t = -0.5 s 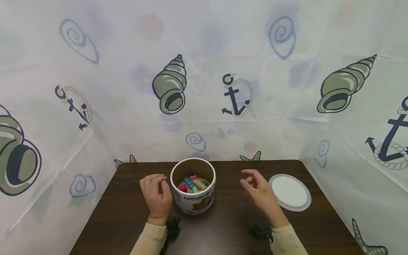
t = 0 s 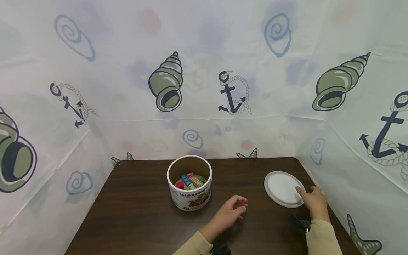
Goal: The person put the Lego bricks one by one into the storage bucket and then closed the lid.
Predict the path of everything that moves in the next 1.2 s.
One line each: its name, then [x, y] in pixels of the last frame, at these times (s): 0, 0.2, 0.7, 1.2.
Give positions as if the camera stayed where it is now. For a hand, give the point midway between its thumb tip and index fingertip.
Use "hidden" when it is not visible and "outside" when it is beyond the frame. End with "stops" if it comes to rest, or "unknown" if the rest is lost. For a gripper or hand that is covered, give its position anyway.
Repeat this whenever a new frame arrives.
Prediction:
round white bucket lid: [285, 188] [285, 188] [260, 197] hidden
left hand: [241, 203] [240, 199] [238, 195] unknown
right hand: [299, 187] [294, 191] [267, 194] unknown

